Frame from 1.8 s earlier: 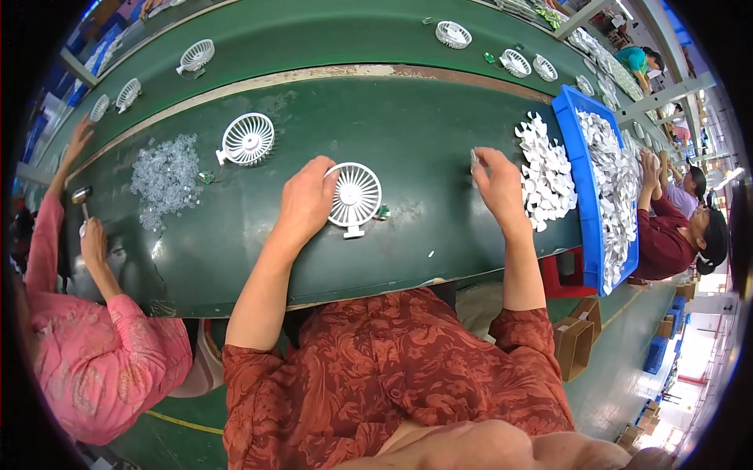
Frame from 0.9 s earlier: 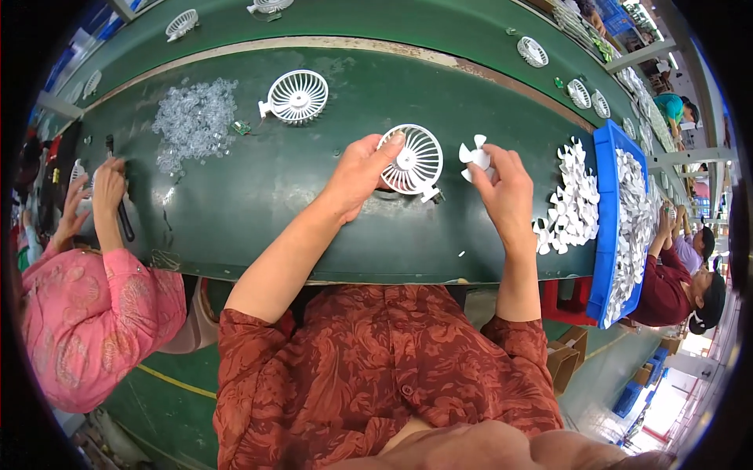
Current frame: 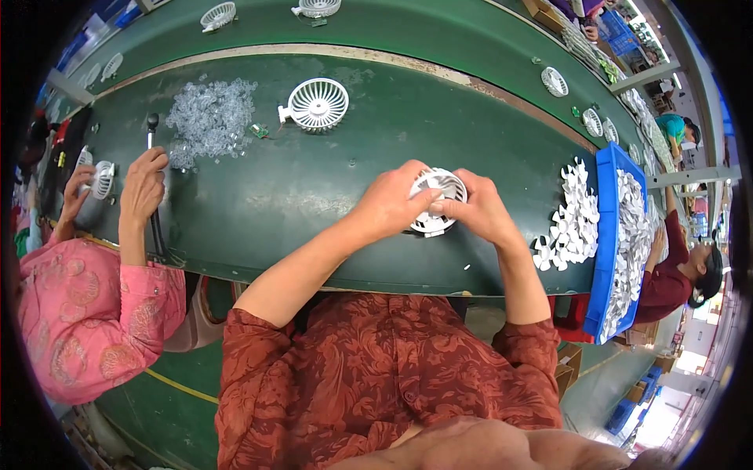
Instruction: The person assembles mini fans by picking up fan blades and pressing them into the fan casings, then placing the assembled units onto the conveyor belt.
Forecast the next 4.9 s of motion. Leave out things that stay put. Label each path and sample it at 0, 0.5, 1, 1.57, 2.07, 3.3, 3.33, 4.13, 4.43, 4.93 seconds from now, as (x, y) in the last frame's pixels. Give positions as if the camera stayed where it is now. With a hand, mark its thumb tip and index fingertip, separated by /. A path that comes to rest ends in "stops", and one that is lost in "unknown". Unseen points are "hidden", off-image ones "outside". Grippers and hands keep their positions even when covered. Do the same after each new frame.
white round fan casing: (437, 201) (578, 90) stops
white round fan casing: (318, 103) (354, 123) (405, 182) (422, 165) (410, 154) (478, 69) (545, 62) stops
white round fan casing: (318, 6) (318, 6) (318, 6) (318, 6) (318, 6) (318, 6) (318, 6) (318, 6) (318, 6) (486, 25)
white round fan casing: (218, 16) (218, 16) (218, 16) (218, 16) (218, 16) (218, 16) (218, 16) (218, 16) (218, 16) (446, 7)
white plastic fan blade: (437, 197) (578, 89) stops
white plastic fan blade: hidden hidden (538, 160) (541, 180) (497, 188) (478, 69) (545, 61) stops
white plastic fan blade: hidden hidden hidden hidden hidden hidden hidden (564, 158) (492, 171) (490, 181)
left hand: (433, 195)/(427, 177) (383, 156)/(380, 134) (382, 162)/(379, 148) (396, 157)/(396, 146) (396, 135)/(406, 144) (393, 139)/(380, 120) (394, 141)/(383, 125) (423, 175)/(421, 150) (328, 33)/(329, 12) (420, 33)/(436, 31)
right hand: (433, 207)/(443, 195) (495, 150)/(502, 138) (531, 166)/(534, 160) (539, 186)/(545, 175) (496, 194)/(507, 181) (487, 93)/(481, 96) (486, 98)/(481, 100) (552, 163)/(558, 153) (489, 193)/(487, 174) (479, 214)/(476, 192)

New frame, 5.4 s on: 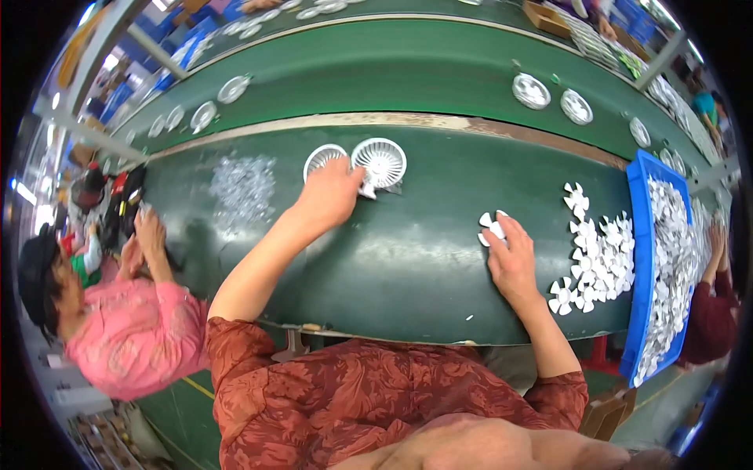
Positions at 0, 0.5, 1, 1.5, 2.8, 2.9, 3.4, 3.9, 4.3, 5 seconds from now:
white round fan casing: (379, 162) (400, 189) (411, 223) (412, 230) (444, 116) stops
white round fan casing: (326, 163) (316, 197) (316, 197) (316, 197) (336, 190) (359, 196) (381, 201) (401, 226) (404, 217) (396, 223)
white plastic fan blade: (493, 229) (479, 253) (471, 265) (398, 253) (446, 114) stops
white plastic fan blade: hidden hidden hidden hidden hidden hidden (456, 229) (454, 233) (433, 234) (478, 230)
left hand: (350, 188)/(359, 171) (387, 172)/(390, 161) (402, 203)/(415, 207) (405, 208)/(423, 215) (402, 202)/(391, 193) (424, 213)/(416, 206) (381, 209)/(372, 189) (384, 210)/(383, 203) (394, 202)/(397, 205) (409, 211)/(409, 205)
right hand: (496, 251)/(488, 233) (492, 253)/(496, 229) (494, 258)/(493, 240) (439, 251)/(443, 229) (560, 149)/(571, 137) (564, 172)/(572, 161) (470, 234)/(468, 205) (487, 221)/(487, 209) (456, 244)/(452, 224) (504, 218)/(502, 205)

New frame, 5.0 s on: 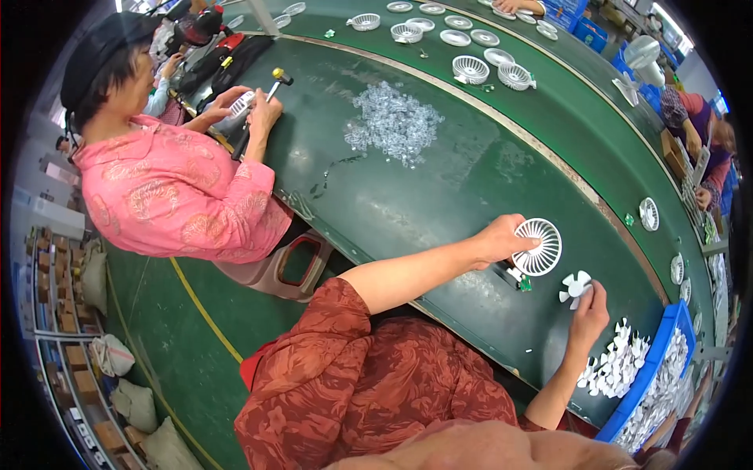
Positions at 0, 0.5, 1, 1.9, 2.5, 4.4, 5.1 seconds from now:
white round fan casing: (535, 247) (540, 259) (545, 256) (583, 221) (678, 261) stops
white round fan casing: (407, 33) (407, 33) (407, 33) (407, 33) (407, 33) (494, 76) (505, 164)
white plastic fan blade: (576, 289) (576, 296) (540, 261) (582, 219) (678, 260) stops
left hand: (539, 242)/(535, 237) (549, 256)/(546, 250) (540, 233)/(540, 247) (533, 233)/(531, 215) (544, 242)/(548, 224) (511, 92)/(511, 87) (511, 199)/(527, 191)
right hand: (588, 291)/(591, 281) (576, 302)/(585, 289) (534, 276)/(547, 260) (579, 235)/(579, 234) (559, 256)/(563, 249) (559, 263)/(559, 258) (551, 266)/(559, 254)

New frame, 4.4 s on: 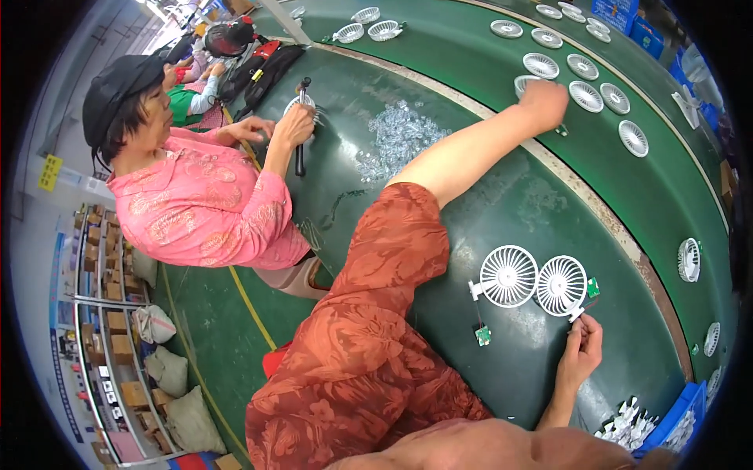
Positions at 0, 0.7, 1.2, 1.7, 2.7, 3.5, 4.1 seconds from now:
white round fan casing: (561, 286) (561, 286) (573, 289) (546, 351) (554, 325) (551, 322) (633, 287)
white round fan casing: (532, 89) (525, 208) (539, 223) stops
white plastic fan blade: hidden hidden (631, 377) (594, 341) (580, 346) (552, 321) (633, 281)
left hand: (552, 110)/(553, 103) (529, 250)/(550, 242) (579, 260)/(576, 250) (553, 335)/(551, 332) (554, 321)/(560, 317) (554, 323)/(557, 316) (550, 345)/(566, 315)
right hand: (578, 324)/(580, 318) (565, 329)/(577, 317) (619, 393)/(626, 393) (599, 369)/(610, 359) (573, 367)/(589, 362) (550, 348)/(573, 339) (633, 320)/(631, 316)

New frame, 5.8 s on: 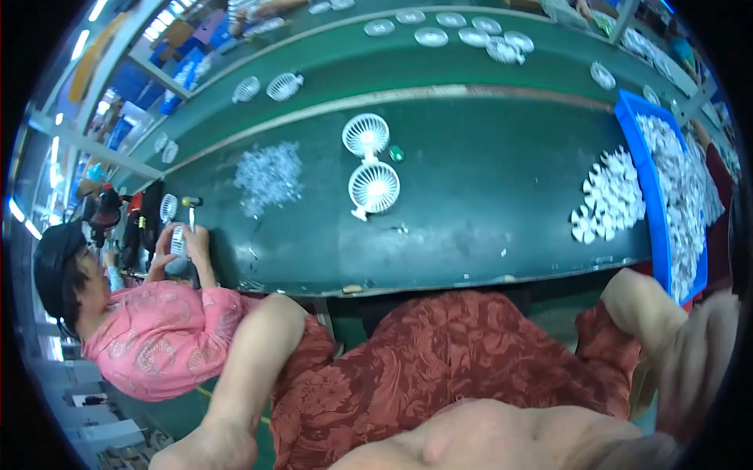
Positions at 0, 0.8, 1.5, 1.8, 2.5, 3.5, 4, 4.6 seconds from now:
white round fan casing: (366, 135) (366, 135) (366, 135) (366, 135) (366, 135) (366, 135) (440, 145) (438, 151)
white round fan casing: (284, 86) (284, 86) (284, 86) (284, 86) (284, 86) (284, 86) (284, 86) (377, 64)
white round fan casing: (246, 89) (246, 89) (246, 89) (246, 89) (246, 89) (246, 89) (317, 63) (351, 69)
right hand: (703, 381)/(666, 432) (466, 363)/(416, 314) (362, 321)/(341, 287) (320, 322)/(306, 295) (339, 318)/(344, 303) (468, 180)/(472, 154) (474, 182)/(471, 165) (471, 180)/(468, 167)

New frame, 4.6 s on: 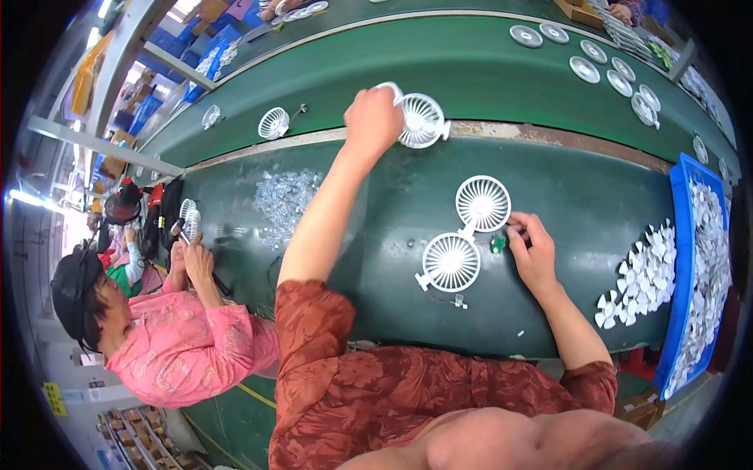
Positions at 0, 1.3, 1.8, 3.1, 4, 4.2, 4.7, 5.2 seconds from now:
white round fan casing: (482, 203) (481, 199) (481, 199) (481, 199) (445, 203) (438, 204) (459, 221) (466, 235)
white round fan casing: (418, 120) (407, 199) stops
white round fan casing: (385, 98) (378, 172) stops
white plastic fan blade: hidden hidden hidden (579, 253) (545, 246) (539, 252) (460, 221) (467, 233)
left hand: (394, 107)/(390, 105) (377, 192)/(371, 190) (380, 179)/(384, 169) (353, 202)/(366, 177) (427, 185)/(450, 190) (413, 190)/(438, 189) (441, 215)/(456, 213) (460, 233)/(458, 218)
right hand: (513, 232)/(512, 217) (506, 218)/(505, 203) (507, 209)/(504, 200) (579, 265)/(580, 255) (548, 259)/(554, 242) (540, 262)/(546, 243) (461, 243)/(463, 225) (470, 240)/(478, 221)

